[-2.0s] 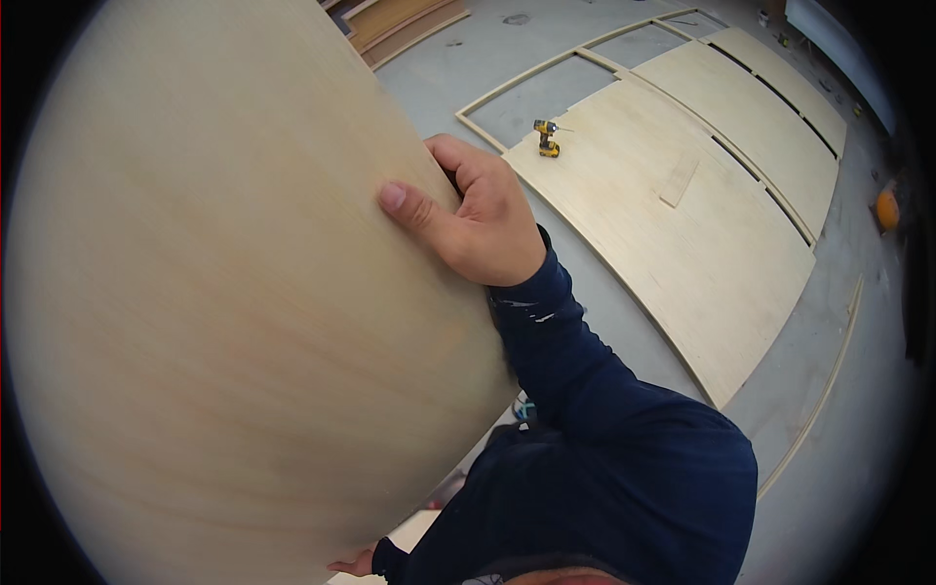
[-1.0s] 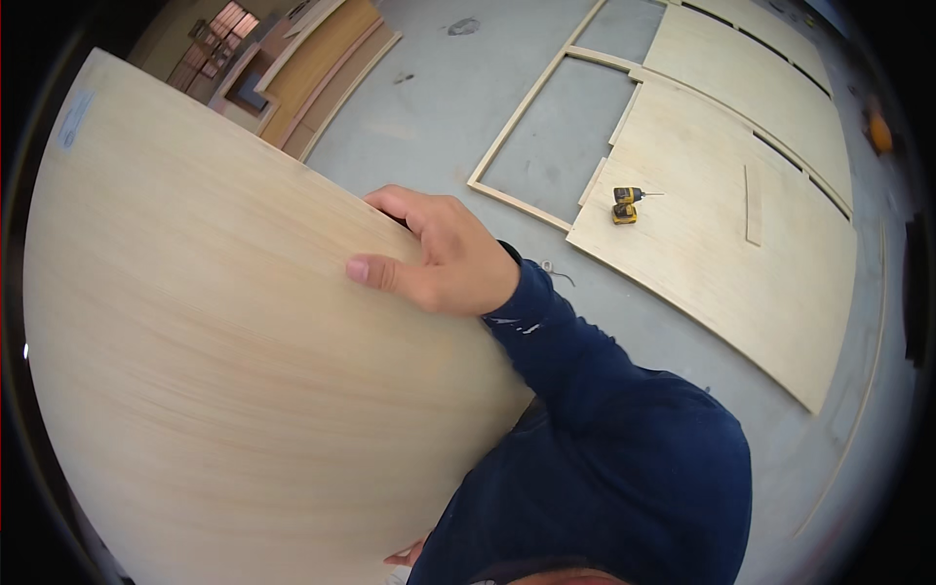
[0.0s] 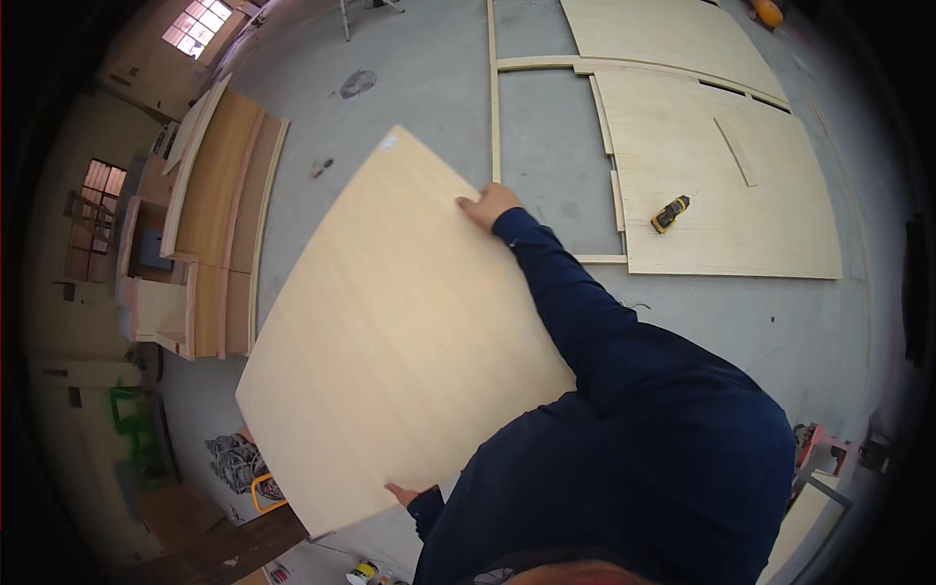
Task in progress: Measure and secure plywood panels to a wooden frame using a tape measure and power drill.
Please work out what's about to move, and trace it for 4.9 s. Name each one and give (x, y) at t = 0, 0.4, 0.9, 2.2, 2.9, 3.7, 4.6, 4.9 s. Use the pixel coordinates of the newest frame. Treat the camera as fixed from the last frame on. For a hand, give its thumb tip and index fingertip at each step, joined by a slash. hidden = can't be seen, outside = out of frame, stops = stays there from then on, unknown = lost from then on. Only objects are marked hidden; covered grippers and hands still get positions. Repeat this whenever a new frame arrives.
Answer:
plywood panel with white sticker: (395, 333) (414, 272) (448, 203) (510, 131) (536, 158) (549, 179) stops
left hand: (382, 483)/(393, 462) (330, 351)/(351, 347) (350, 205)/(367, 216) (460, 96)/(465, 110) (484, 136)/(485, 153) (492, 154)/(478, 163) (498, 157)/(493, 159) (497, 156)/(492, 157)
right hand: (461, 201)/(486, 207) (567, 224)/(586, 240) (589, 275)/(597, 302) (557, 259)/(545, 279) (561, 269)/(560, 290) (534, 287)/(539, 306) (505, 277)/(507, 293) (503, 273)/(505, 289)

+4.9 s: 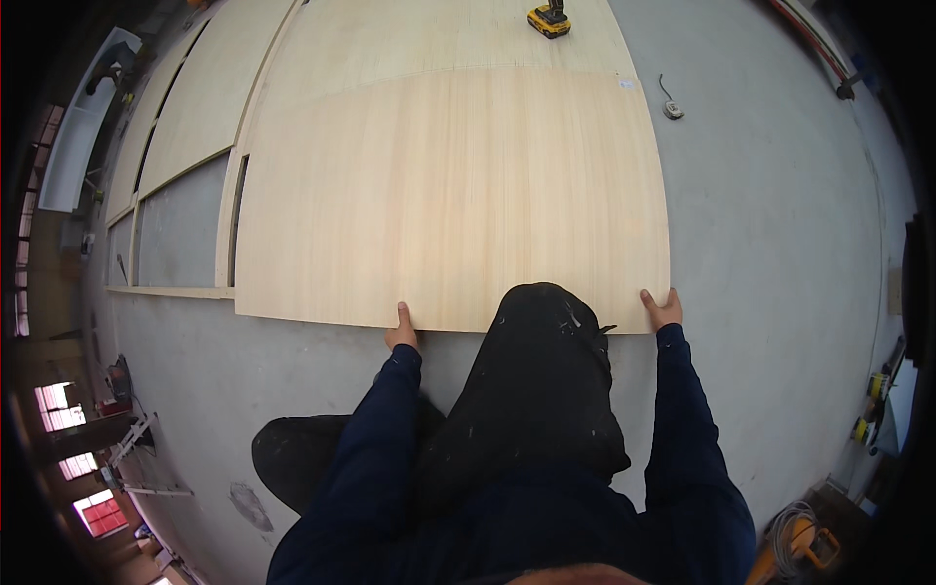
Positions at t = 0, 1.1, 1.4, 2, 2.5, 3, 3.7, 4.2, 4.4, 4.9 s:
plywood panel with white sticker: (453, 190) (469, 192) (433, 187) (435, 190) (468, 185) (460, 183) (464, 188) (450, 187) (437, 186) (472, 184)
left hand: (403, 299)/(399, 311) (394, 298)/(402, 306) (409, 290)/(402, 303) (400, 295)/(395, 306) (398, 292)/(401, 306) (399, 293)/(396, 312) (396, 294)/(402, 311) (415, 291)/(403, 308) (402, 295)/(393, 309) (406, 191)/(388, 193)
right hand: (641, 289)/(658, 287) (637, 284)/(645, 278) (649, 283)/(656, 276) (643, 282)/(650, 275) (642, 285)/(650, 283) (645, 279)/(654, 280) (645, 280)/(652, 282) (611, 242)/(638, 208) (584, 236)/(604, 202) (595, 247)/(615, 214)

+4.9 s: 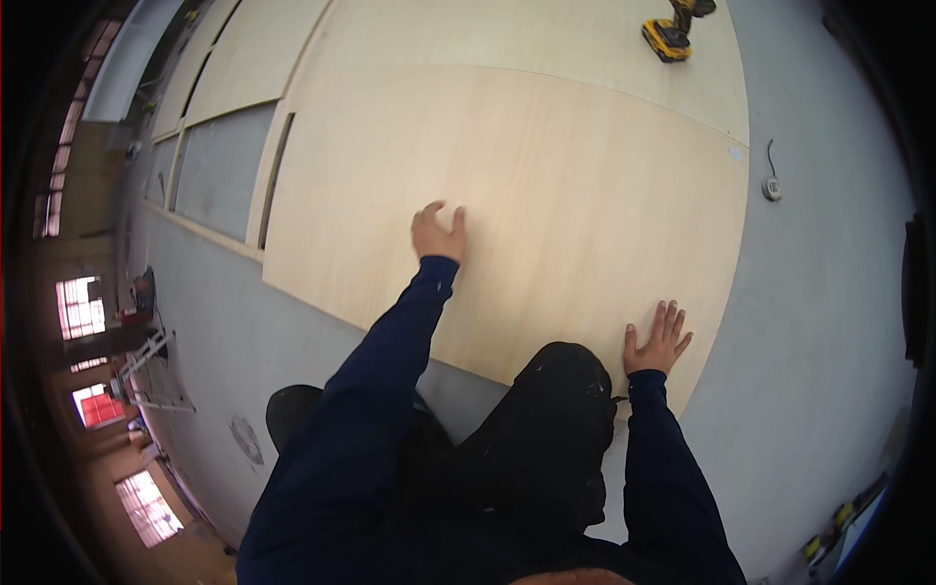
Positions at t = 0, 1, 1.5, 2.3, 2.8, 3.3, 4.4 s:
silver tape measure with strap: (772, 190) (772, 190) (772, 190) (772, 190) (764, 214) (586, 251) (464, 344)
left hand: (458, 211)/(439, 206) (622, 128)/(623, 96) (624, 132)/(619, 101) (631, 140)/(615, 111) (630, 139)/(612, 110) (606, 136)/(600, 154) (472, 316)/(480, 314)
right hand: (635, 327)/(667, 302) (710, 210)/(732, 210) (726, 167)/(732, 167) (745, 175)/(753, 171) (753, 209)/(760, 207) (571, 244)/(595, 240) (448, 354)/(473, 297)

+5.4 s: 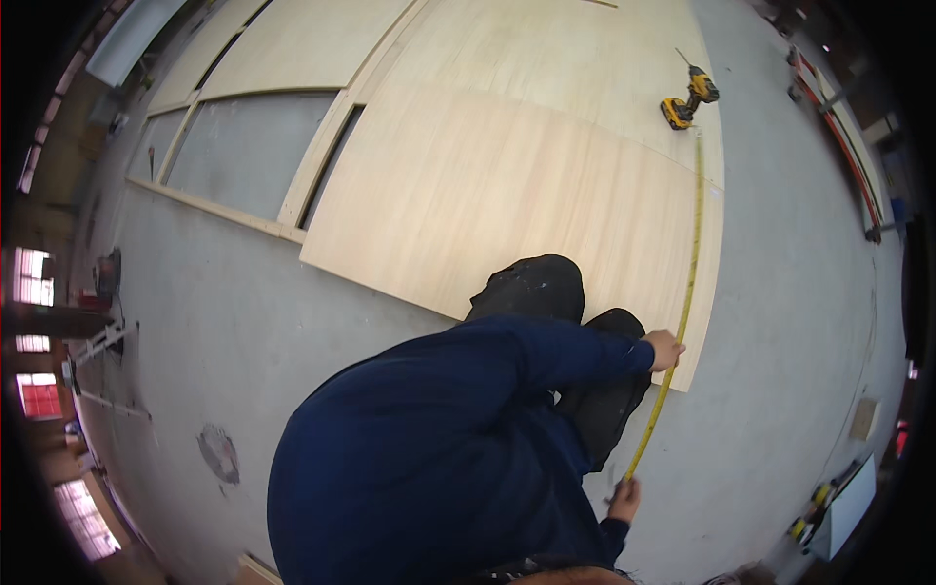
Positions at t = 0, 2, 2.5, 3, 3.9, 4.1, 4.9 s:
silver tape measure with strap: (620, 494) hidden (628, 409) (669, 280) (626, 421) stops
left hand: (676, 339)/(666, 352) (675, 279)/(662, 286) (609, 223)/(605, 222) (358, 330)/(344, 330) (392, 298)/(383, 291) (388, 297)/(379, 293) (396, 308)/(384, 304)
right hand: (624, 472)/(624, 469) (533, 558)/(533, 557) (625, 401)/(624, 401) (670, 275)/(667, 279) (625, 416)/(624, 418) stops

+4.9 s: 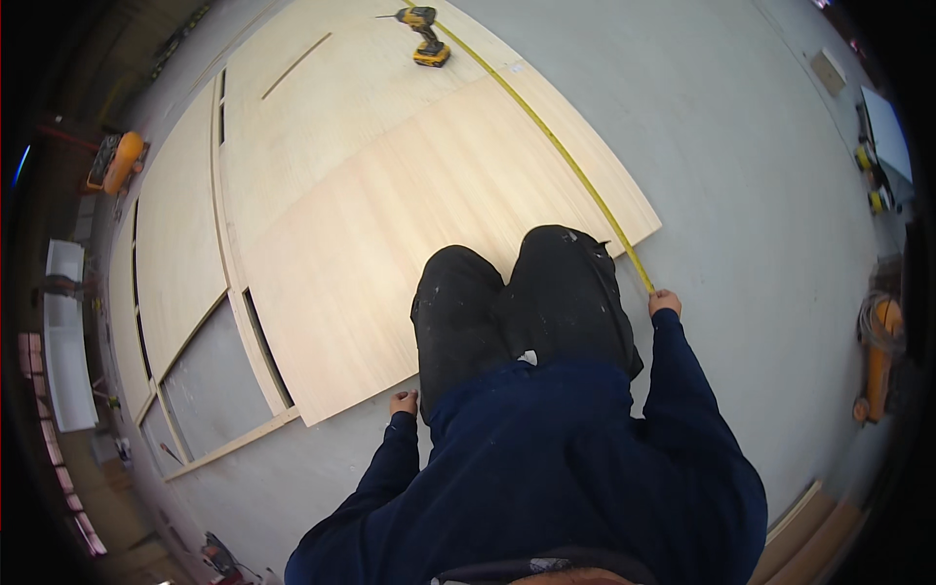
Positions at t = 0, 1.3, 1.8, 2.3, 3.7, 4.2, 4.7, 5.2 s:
silver tape measure with strap: (657, 298) hidden hidden (680, 386) (658, 368) stops
left hand: (414, 388)/(406, 393) (419, 369)/(427, 379) (406, 358)/(421, 371) (392, 363)/(403, 381) (361, 328)/(363, 348) (372, 334)/(373, 354) (384, 329)/(384, 349) (373, 361)/(375, 381)
right hand: (652, 292)/(655, 295) (643, 280)/(645, 281) (536, 267)/(539, 266) (675, 378)/(676, 388) (653, 366)/(651, 372) stops

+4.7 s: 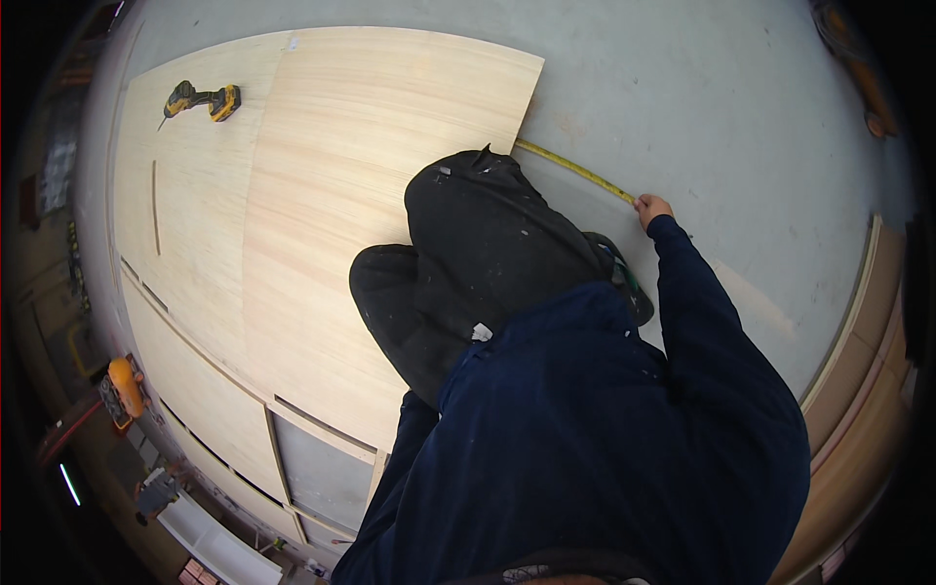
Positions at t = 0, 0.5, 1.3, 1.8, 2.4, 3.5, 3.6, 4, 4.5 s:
silver tape measure with strap: (642, 205) (644, 208) (658, 226) (427, 96) (304, 255) (296, 258) stops
yellow and black cordless drill: (200, 101) (200, 101) (200, 101) (200, 101) (200, 101) (200, 101) (206, 110) (197, 125) (191, 172)
left hand: (386, 347)/(401, 359) (399, 377)/(416, 386) (394, 349)/(399, 360) (344, 298)/(333, 306) (355, 299)/(342, 306) (346, 279)/(349, 298) (330, 293)/(327, 315) (347, 291)/(342, 314) (231, 243)/(235, 240)
right hand: (636, 199)/(640, 206) (638, 202)/(642, 210) (643, 216)/(660, 213) (442, 102)/(426, 86) (332, 250)/(312, 249) (236, 65)/(234, 60) (223, 88)/(222, 83) (231, 114)/(229, 106) (225, 159)/(224, 156)

